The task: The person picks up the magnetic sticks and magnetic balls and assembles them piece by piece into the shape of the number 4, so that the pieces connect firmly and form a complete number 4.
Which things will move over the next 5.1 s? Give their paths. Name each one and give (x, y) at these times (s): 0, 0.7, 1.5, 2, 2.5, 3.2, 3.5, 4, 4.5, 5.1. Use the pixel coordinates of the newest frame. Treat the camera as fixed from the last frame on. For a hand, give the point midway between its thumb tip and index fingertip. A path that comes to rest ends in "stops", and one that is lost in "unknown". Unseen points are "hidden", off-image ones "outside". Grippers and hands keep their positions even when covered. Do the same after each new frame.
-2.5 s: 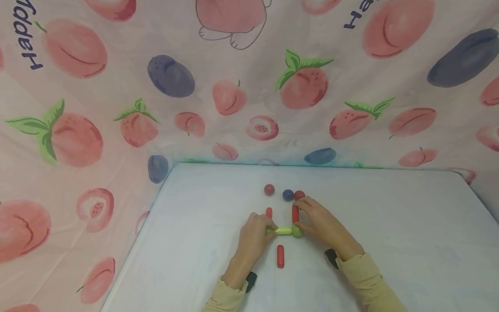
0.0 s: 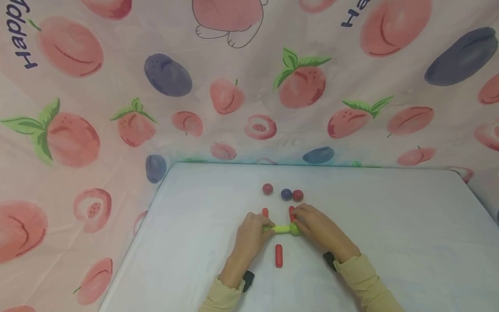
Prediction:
right hand: (293, 220) (292, 221) (294, 223) (293, 225) (292, 229) (295, 217) (296, 209) (294, 203) stops

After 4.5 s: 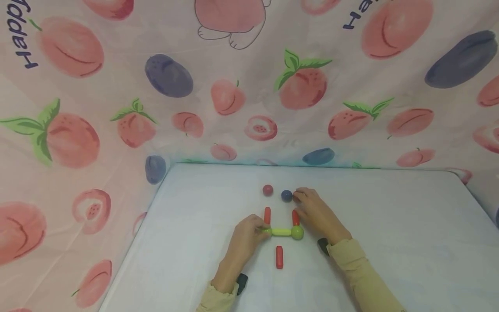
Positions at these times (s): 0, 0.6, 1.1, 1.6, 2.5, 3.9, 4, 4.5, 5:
red magnetic ball: (298, 197) (299, 201) (298, 201) (294, 197) (278, 198) (267, 201) stops
right hand: (295, 203) (298, 203) (297, 203) (293, 199) (278, 200) (268, 204) stops

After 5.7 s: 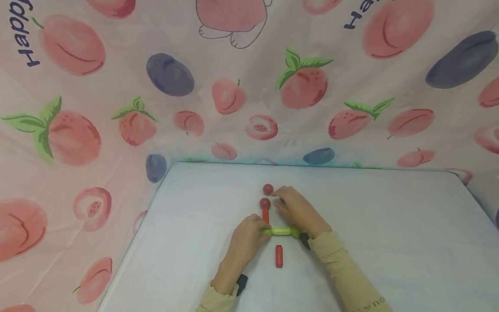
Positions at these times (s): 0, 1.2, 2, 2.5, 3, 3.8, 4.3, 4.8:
left hand: (271, 233) (271, 232) (275, 232) (285, 233) (293, 233) (298, 230) stops
right hand: (275, 201) (285, 199) (286, 198) (288, 198) (291, 200) stops

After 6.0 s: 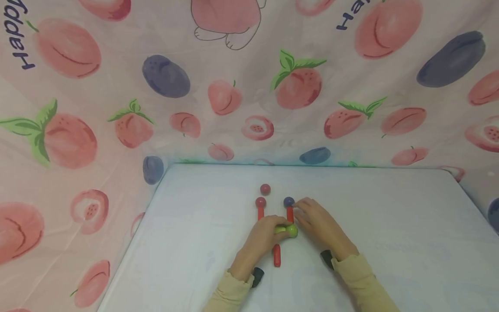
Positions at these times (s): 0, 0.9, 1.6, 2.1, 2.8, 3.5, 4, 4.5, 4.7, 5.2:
red magnetic stick: (277, 256) (277, 256) (277, 256) (277, 256) (277, 255) (278, 255) (286, 250) (291, 247) stops
right hand: (294, 211) (292, 230) (286, 241) (281, 252) (277, 253) (277, 252) (286, 249) (292, 247) stops

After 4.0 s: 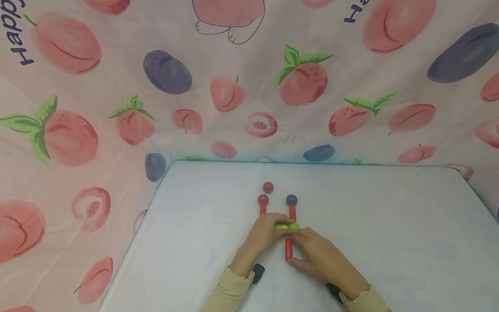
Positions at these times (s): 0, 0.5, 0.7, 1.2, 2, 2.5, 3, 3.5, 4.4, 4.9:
right hand: (289, 247) (295, 246) (296, 245) (297, 245) (297, 243) (298, 236) (295, 226) (291, 216) (284, 203) (279, 198)

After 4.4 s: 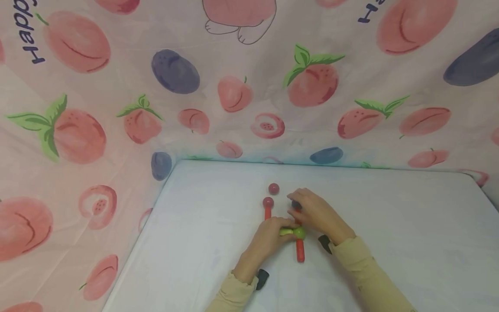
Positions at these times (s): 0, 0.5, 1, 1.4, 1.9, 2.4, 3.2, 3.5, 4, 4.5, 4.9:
red magnetic ball: (274, 189) (274, 189) (274, 189) (273, 189) (274, 190) (276, 193) (279, 193) (282, 193) (286, 196) (289, 198) (292, 204)
right hand: (290, 205) (284, 200) (281, 195) (278, 193) (275, 192) (276, 193) (278, 195) (281, 195) (284, 198) (290, 201) (291, 206)

